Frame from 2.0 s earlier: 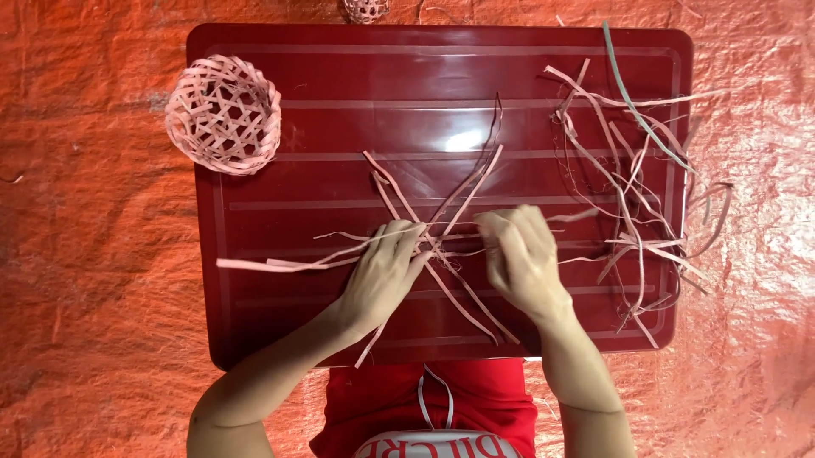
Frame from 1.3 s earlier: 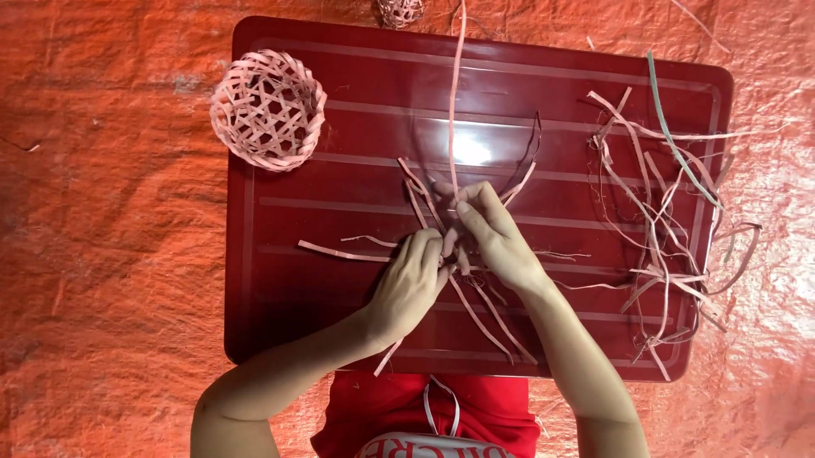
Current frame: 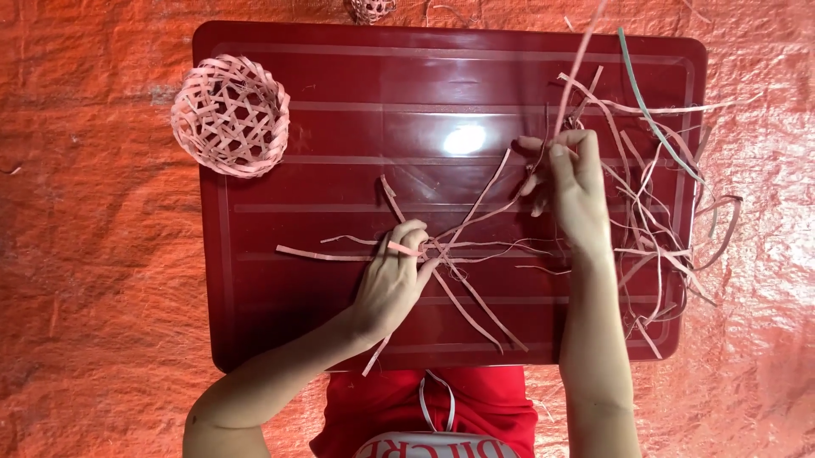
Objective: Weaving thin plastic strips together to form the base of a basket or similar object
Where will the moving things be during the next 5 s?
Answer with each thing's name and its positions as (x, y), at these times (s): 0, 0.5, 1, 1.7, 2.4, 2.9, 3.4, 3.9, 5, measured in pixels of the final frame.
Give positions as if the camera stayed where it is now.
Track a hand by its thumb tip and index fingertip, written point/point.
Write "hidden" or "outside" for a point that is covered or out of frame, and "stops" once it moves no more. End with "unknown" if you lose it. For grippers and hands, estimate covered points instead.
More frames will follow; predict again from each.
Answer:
long pink plastic strip: (563, 108) (507, 109) (527, 112) (592, 157) (444, 216) (426, 230) (437, 235) stops
left hand: (438, 258)/(429, 240) (439, 258)/(429, 242) (439, 259)/(430, 241) (436, 257)/(442, 228) (434, 259)/(446, 233) (435, 257)/(442, 221) (441, 260)/(431, 230) stops
right hand: (557, 147)/(552, 146) (524, 153)/(522, 149) (543, 164)/(542, 163) (572, 198)/(560, 197) (488, 215)/(481, 212) (485, 233)/(482, 223) (485, 241)/(486, 234) (539, 229)/(553, 209) (447, 263)/(447, 236)

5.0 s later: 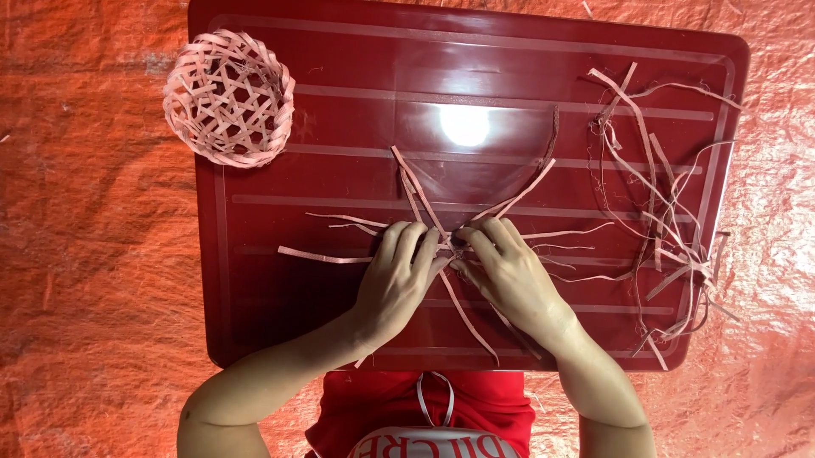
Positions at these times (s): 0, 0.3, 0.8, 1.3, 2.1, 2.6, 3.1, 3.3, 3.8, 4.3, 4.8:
woven pink strip base: (447, 248) (448, 249) (448, 249) (447, 250) (454, 264) (451, 264) (450, 266) (451, 266) (455, 266) (450, 268) (447, 267)
left hand: (448, 255)/(441, 232) (432, 257)/(440, 233) (425, 254)/(439, 234) (428, 261)/(435, 237) (474, 399)/(453, 330) (422, 283)/(410, 269) (407, 284)/(415, 269) (401, 283)/(414, 271) (418, 281)/(436, 269) (420, 279)/(433, 271) (422, 277)/(429, 271)
right hand: (457, 263)/(458, 234) (457, 261)/(459, 233) (459, 260)/(460, 236) (461, 261)/(461, 239) (475, 276)/(452, 245) (477, 260)/(463, 249) (482, 262)/(460, 245) (483, 261)/(460, 246) (480, 260)/(463, 248) (461, 281)/(472, 264) (468, 279)/(471, 268)

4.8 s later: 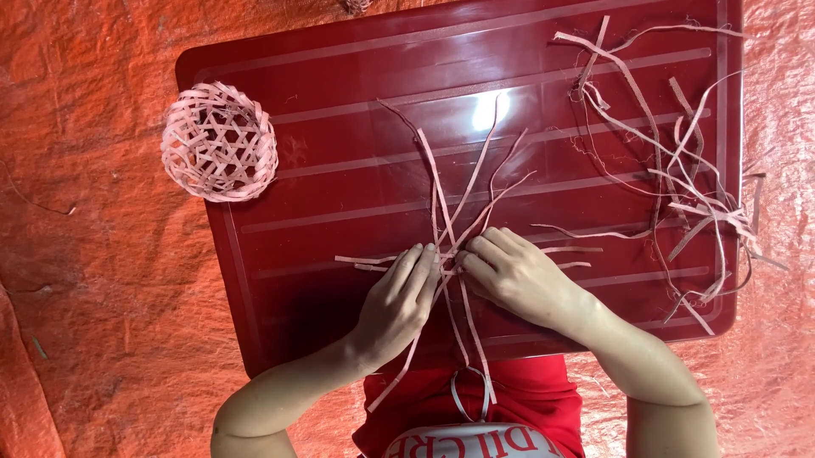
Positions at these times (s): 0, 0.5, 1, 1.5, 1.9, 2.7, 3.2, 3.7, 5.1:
pink plastic strip: hidden hidden hidden hidden hidden (691, 222) (690, 221) (699, 218) (668, 255)
tangle of loose pink strips: (678, 168) (678, 168) (678, 168) (678, 168) (678, 168) (678, 168) (694, 152) (689, 139) (696, 151)
left hand: (429, 274)/(434, 266) (432, 275)/(433, 269) (432, 274)/(433, 266) (436, 278)/(438, 270) (439, 276)/(452, 261) (428, 273)/(457, 258) stops
right hand: (467, 270)/(470, 259) (462, 267)/(472, 266) (464, 267)/(474, 267) (467, 265)/(477, 269) (472, 261)/(479, 269) (661, 244)/(670, 239) (661, 233)/(676, 243) (677, 223)/(679, 226) (665, 255)/(677, 248)

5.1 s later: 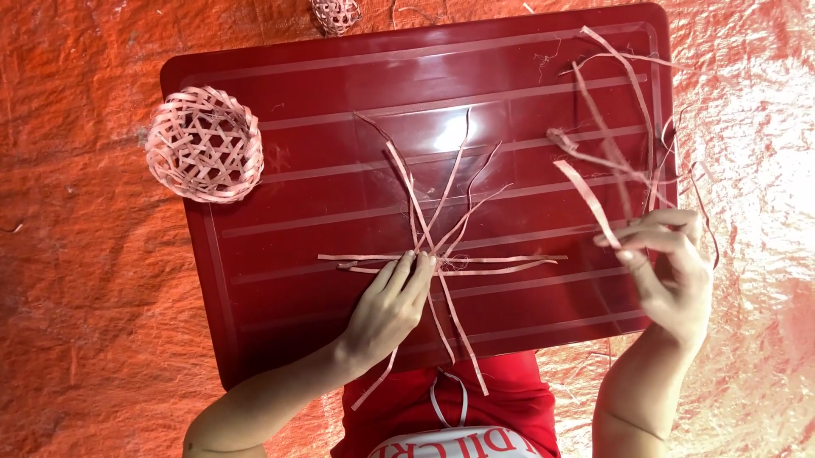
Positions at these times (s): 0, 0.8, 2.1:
pink plastic strip: (616, 247) (520, 204) (495, 216)
right hand: (614, 248)/(622, 240) (531, 214)/(511, 200) (501, 215)/(490, 221)

